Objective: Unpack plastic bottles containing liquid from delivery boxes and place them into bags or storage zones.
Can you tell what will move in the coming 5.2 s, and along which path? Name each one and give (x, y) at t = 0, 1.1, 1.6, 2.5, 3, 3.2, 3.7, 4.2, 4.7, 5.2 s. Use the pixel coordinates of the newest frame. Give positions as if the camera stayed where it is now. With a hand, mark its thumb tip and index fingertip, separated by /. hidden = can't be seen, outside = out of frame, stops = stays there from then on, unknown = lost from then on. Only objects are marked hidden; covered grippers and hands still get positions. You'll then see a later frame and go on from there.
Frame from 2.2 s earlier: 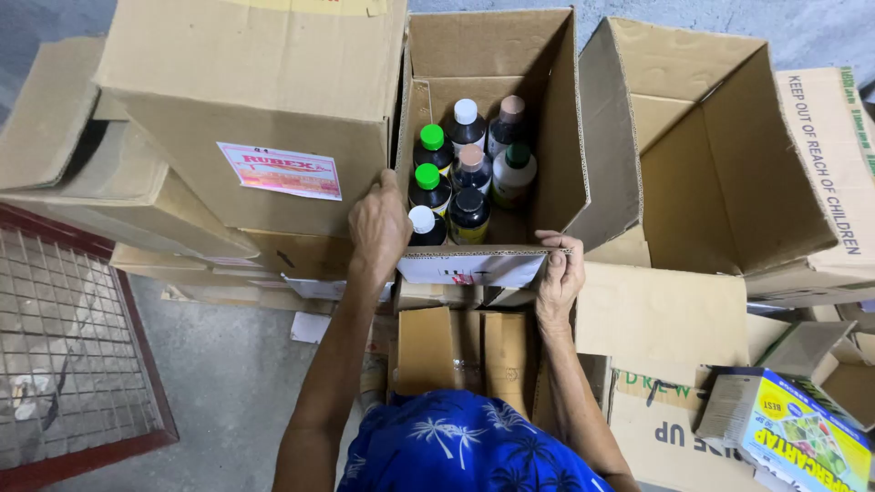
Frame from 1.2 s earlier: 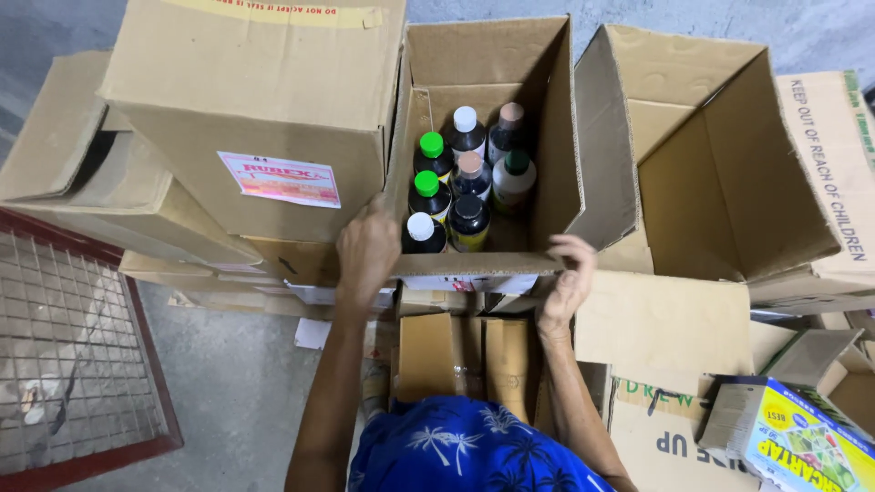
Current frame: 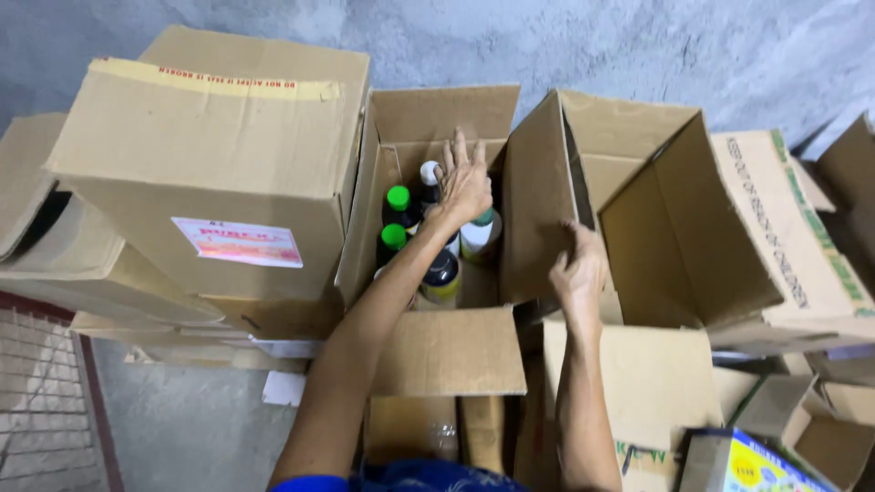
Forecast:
white cardboard box of bottles: (451, 225) (443, 242) (433, 213) (453, 141) (466, 139) (465, 141) (456, 156) (443, 153) (454, 165) (457, 142)
left hand: (485, 186)/(478, 140) (429, 133)/(417, 122) (415, 133)/(403, 74) (407, 99)/(389, 63) (406, 104)/(391, 72) (402, 106)/(387, 73) (412, 101)/(395, 54) (444, 218)/(436, 179) (441, 230)/(438, 193) (380, 286)/(378, 238)
right hand: (570, 256)/(568, 221) (572, 293)/(565, 253) (552, 258)/(538, 215) (421, 60)/(443, 8) (431, 32)/(421, 6) (428, 33)/(419, 26) (428, 162)/(418, 125) (584, 153)/(604, 122) (531, 216)/(514, 195) (545, 181)/(521, 168)

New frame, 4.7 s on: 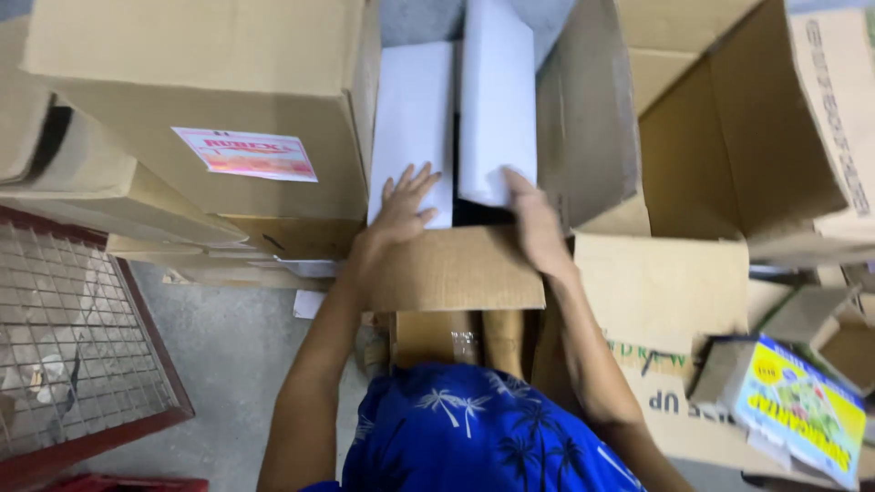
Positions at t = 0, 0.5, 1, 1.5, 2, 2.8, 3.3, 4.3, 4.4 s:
white cardboard box of bottles: (455, 144) (461, 130) (440, 117) (431, 88) (383, 28) (431, 29) outside outside outside
large brown box with Rubex label: (212, 89) (212, 89) (212, 89) (212, 89) outside outside outside stops
left hand: (435, 212)/(436, 176) (368, 259)/(371, 211) (381, 152)/(365, 160) (382, 61)/outside (368, 20)/outside (353, 18)/outside (418, 121)/(387, 75) (440, 102)/(452, 25) (451, 103)/(459, 26)
right hand: (526, 199)/(511, 178) (543, 171)/(521, 156) (524, 154)/(530, 155) (522, 136)/(556, 107) (398, 112)/(421, 118) (445, 84)/(441, 63) (429, 122)/(428, 80) (495, 158)/(501, 104) (513, 185)/(516, 142)

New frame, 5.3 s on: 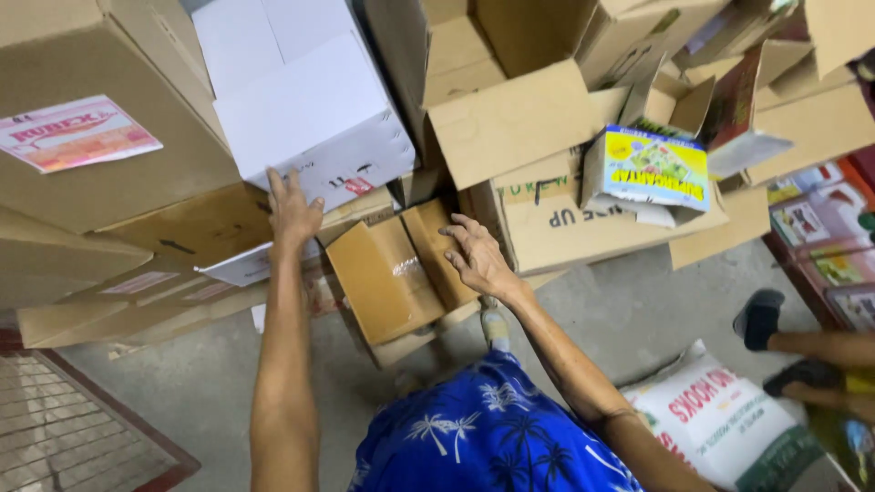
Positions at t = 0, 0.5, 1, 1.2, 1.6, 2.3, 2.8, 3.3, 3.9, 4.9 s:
yellow and blue Supercartap carton: (647, 174) (647, 174) (647, 174) (647, 174) (574, 261) (512, 240) (301, 431) outside outside hidden
red and yellow Wild Kid carton: (752, 109) (752, 109) (752, 109) (752, 109) (653, 200) (503, 272) (331, 355) outside outside outside
small open brown carton: (673, 102) (673, 102) (673, 102) (673, 102) (673, 102) (465, 171) (420, 480) outside outside hidden
left hand: (321, 202)/(290, 167) (446, 294)/(417, 263) (482, 300)/(454, 267) (562, 296)/(562, 251) (580, 265)/(627, 221) (462, 243)/(474, 224) (286, 487)/(268, 489) outside outside outside
right hand: (449, 254)/(445, 230) (473, 303)/(458, 282) (830, 270)/(830, 252) (782, 229)/(816, 207) (655, 234)/(670, 206) unknown

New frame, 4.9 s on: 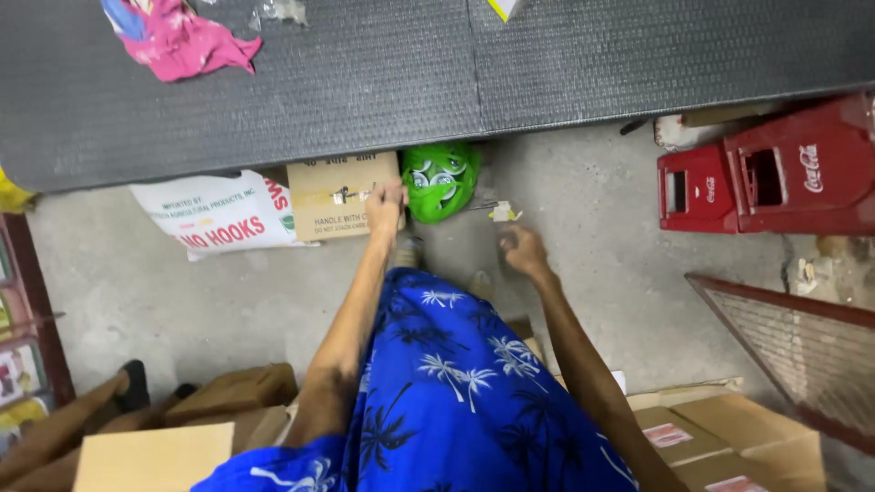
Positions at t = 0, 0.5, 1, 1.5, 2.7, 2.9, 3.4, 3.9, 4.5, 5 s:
green plastic bag of bottles: (439, 180) (439, 180) (439, 180) (400, 174) (417, 194) (432, 197) (457, 205) (492, 178) (561, 29) outside
white bottle with green cap: hidden hidden hidden hidden hidden (451, 188) (476, 206) (512, 181) (609, 33) outside
left hand: (396, 186)/(404, 188) (429, 286)/(438, 284) (410, 239)/(415, 244) (404, 177)/(414, 177) (395, 214)/(398, 213) (405, 221)/(408, 221) (419, 237)/(423, 239) (433, 191)/(438, 198) (395, 11)/(413, 35) outside
right hand: (503, 242)/(502, 231) (470, 282)/(468, 276) (444, 217)/(451, 202) (418, 169)/(422, 146) (446, 170)/(451, 160) (465, 177)/(466, 182) (499, 198)/(502, 201) (565, 180)/(570, 185) outside outside

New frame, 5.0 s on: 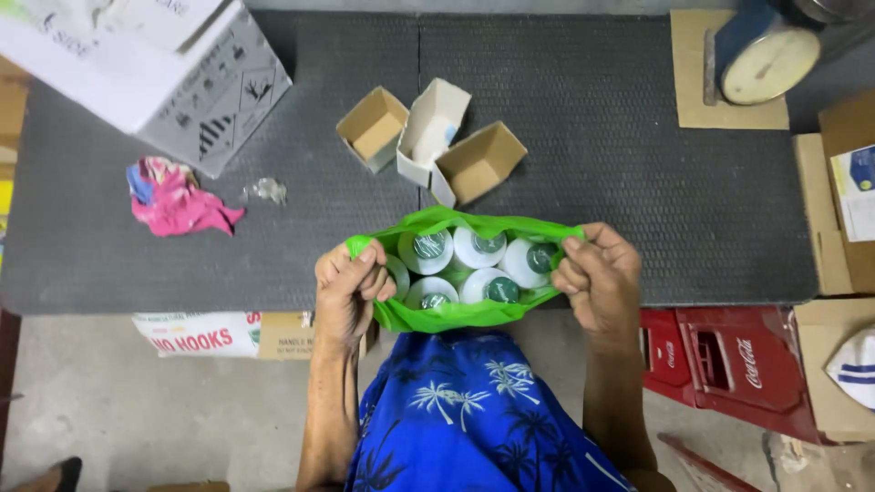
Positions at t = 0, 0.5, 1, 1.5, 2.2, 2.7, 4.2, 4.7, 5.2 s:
green plastic bag of bottles: (468, 269) (428, 162) (406, 187) (405, 212) (414, 223) (420, 231) (409, 226) (403, 223) (412, 221)
white bottle with green cap: (489, 288) (421, 99) (416, 167) (429, 230) (424, 261) (421, 273) (421, 273) (421, 273) (413, 268)
left hand: (367, 250)/(376, 260) (347, 140)/(355, 155) (327, 203)/(332, 198) (406, 276)/(401, 239) (435, 323)/(444, 283) (436, 339)/(452, 296) (481, 321)/(482, 271) (459, 297)/(460, 278) (432, 279)/(443, 273)
right hand: (573, 242)/(575, 242) (531, 152)/(533, 150) (506, 189)/(502, 186) (512, 225)/(513, 222) (521, 206)/(514, 204) (512, 228)/(526, 220) (505, 210)/(498, 209) (500, 234)/(512, 220) (409, 252)/(432, 226)

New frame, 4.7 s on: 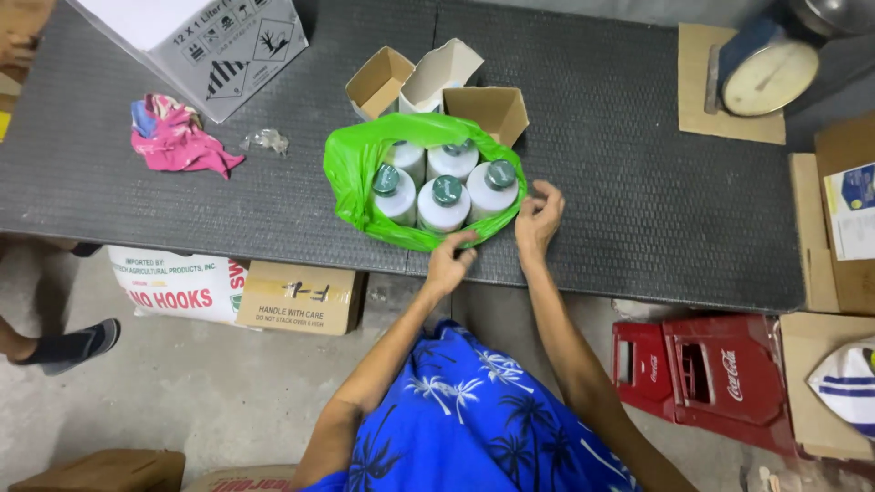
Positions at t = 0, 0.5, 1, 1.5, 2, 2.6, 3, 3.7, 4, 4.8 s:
green plastic bag of bottles: (427, 180) (435, 183) (407, 187) (407, 187) (407, 187) (407, 187) (407, 187) hidden hidden hidden
white bottle with green cap: (443, 204) (441, 205) (422, 207) (431, 215) (447, 241) (488, 348) (522, 438) outside outside outside
left hand: (477, 259)/(479, 242) (449, 245)/(460, 240) (439, 247)/(453, 247) (406, 207)/(447, 206) (425, 235)/(461, 234) (475, 313)/(501, 323) (509, 388)/(527, 412) outside outside outside
right hand: (523, 197)/(536, 184) (435, 200)/(460, 175) (446, 181)/(477, 166) (484, 139)/(501, 140) (497, 172)/(513, 172) (503, 317)/(540, 318) (510, 429)/(557, 451) outside outside outside

